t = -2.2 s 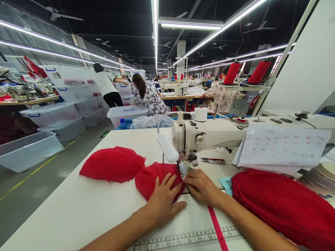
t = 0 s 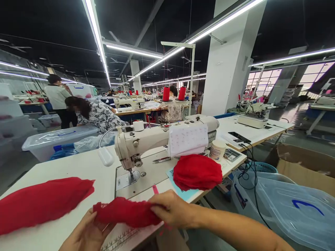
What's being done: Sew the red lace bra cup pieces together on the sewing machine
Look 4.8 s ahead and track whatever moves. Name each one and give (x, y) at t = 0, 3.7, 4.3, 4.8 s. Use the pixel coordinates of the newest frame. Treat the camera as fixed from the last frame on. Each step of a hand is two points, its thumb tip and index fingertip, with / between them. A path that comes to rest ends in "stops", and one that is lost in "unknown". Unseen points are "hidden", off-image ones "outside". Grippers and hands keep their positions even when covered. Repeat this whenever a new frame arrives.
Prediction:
red lace bra cup piece: hidden (5, 233) (110, 226) (112, 214)
left hand: (101, 208)/(102, 204) (4, 183)/outside (83, 189)/(77, 194) (79, 210)/(73, 221)
right hand: (152, 210)/(145, 214) (119, 236)/(120, 196) (131, 212)/(124, 221) (133, 221)/(132, 231)

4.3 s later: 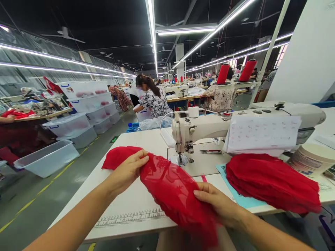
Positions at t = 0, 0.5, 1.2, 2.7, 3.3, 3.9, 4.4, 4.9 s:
red lace bra cup piece: (175, 194) (172, 183) (169, 191) (163, 165) stops
left hand: (155, 156)/(151, 159) (151, 171)/(148, 176) (180, 196)/(184, 175) (178, 174)/(179, 179) (179, 174)/(180, 179) (177, 170)/(179, 175) (179, 172)/(182, 177) (180, 172)/(183, 178)
right hand: (193, 191)/(185, 195) (189, 196)/(188, 204) (192, 202)/(188, 205) (188, 175)/(182, 178) (188, 175)/(183, 178) (189, 176)/(185, 179) (188, 175)/(184, 179) (191, 170)/(187, 175)

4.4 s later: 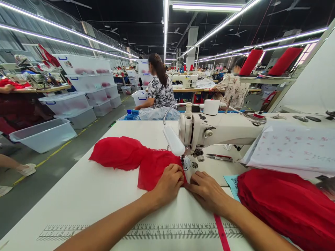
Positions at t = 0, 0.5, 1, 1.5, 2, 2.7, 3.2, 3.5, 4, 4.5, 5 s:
red lace bra cup piece: (160, 169) (161, 169) (160, 168) (160, 169) (161, 161) (161, 161) (161, 157) (161, 156) (161, 160) (164, 192) (163, 190)
left hand: (180, 179)/(183, 186) (181, 179)/(183, 187) (180, 180)/(184, 182) (181, 182)/(185, 174) (178, 179)/(185, 170) (176, 179)/(185, 179) (175, 170)/(183, 168) (175, 169)/(183, 165) (167, 170)/(166, 162) (156, 171)/(152, 169) (150, 175)/(155, 174)
right hand: (191, 186)/(184, 188) (195, 180)/(189, 184) (193, 183)/(183, 184) (192, 184)/(187, 188) (190, 183)/(184, 183) (190, 179)/(182, 178) (187, 171)/(182, 170) (188, 171)/(183, 170) (191, 167)/(185, 166) (194, 168)/(187, 168) (192, 172)/(183, 171)

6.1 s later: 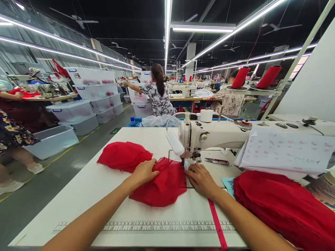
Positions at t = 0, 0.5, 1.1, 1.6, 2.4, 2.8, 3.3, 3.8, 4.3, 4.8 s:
red lace bra cup piece: (161, 183) (160, 195) (161, 198) (161, 203) (164, 192) (163, 193) (166, 190) (162, 192) (160, 192) (160, 193)
left hand: (156, 173)/(157, 168) (159, 179)/(155, 178) (159, 188)/(162, 177) (163, 201)/(164, 193) (173, 193)/(170, 187) (166, 182)/(166, 188) (166, 181)/(167, 189) (178, 210)/(184, 213) (179, 204)/(178, 203) (178, 194)/(179, 202)
right hand: (190, 174)/(184, 174) (193, 177)/(188, 177) (187, 213)/(176, 196) (174, 242)/(169, 201) (178, 179)/(170, 180) (177, 181)/(167, 172) (197, 191)/(186, 186) (195, 196)/(199, 201) (190, 198)/(185, 198) (193, 201)/(187, 203)

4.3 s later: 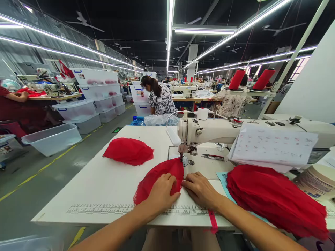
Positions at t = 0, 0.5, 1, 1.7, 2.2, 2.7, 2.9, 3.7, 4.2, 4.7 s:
red lace bra cup piece: (160, 181) (159, 181) (158, 180) (158, 178) (155, 174) (154, 172) (154, 171) (155, 171) (154, 170) (156, 167)
left hand: (176, 191)/(175, 190) (175, 182)/(175, 189) (177, 192)/(183, 185) (177, 198)/(183, 188) (170, 195)/(180, 187) (167, 194)/(178, 186) (167, 194)/(177, 186) (167, 192)/(179, 185) (165, 190)/(178, 185) (173, 185)/(180, 177)
right hand: (186, 186)/(182, 187) (188, 188)/(183, 191) (188, 189)/(183, 191) (188, 188)/(183, 190) (189, 168)/(183, 168) (186, 169)/(181, 172) (186, 169)/(180, 171) (187, 170)/(181, 172) (187, 170)/(181, 172) (187, 165)/(182, 165)

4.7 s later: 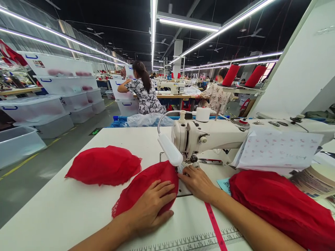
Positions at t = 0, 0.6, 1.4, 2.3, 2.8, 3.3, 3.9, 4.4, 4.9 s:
red lace bra cup piece: (147, 190) (152, 183) (147, 184) (152, 184) (130, 234) outside (133, 250) stops
left hand: (171, 212)/(179, 196) (176, 192)/(178, 179) (176, 188)/(175, 178) (173, 174)/(172, 165) (164, 210)/(165, 185) (163, 226)/(162, 189) (166, 194)/(164, 175) (178, 160)/(172, 158) (175, 156)/(170, 157)
right hand: (185, 178)/(179, 178) (188, 177)/(181, 177) (186, 180)/(181, 182) (186, 181)/(181, 182) (186, 182)/(182, 183) (187, 183)/(182, 184) stops

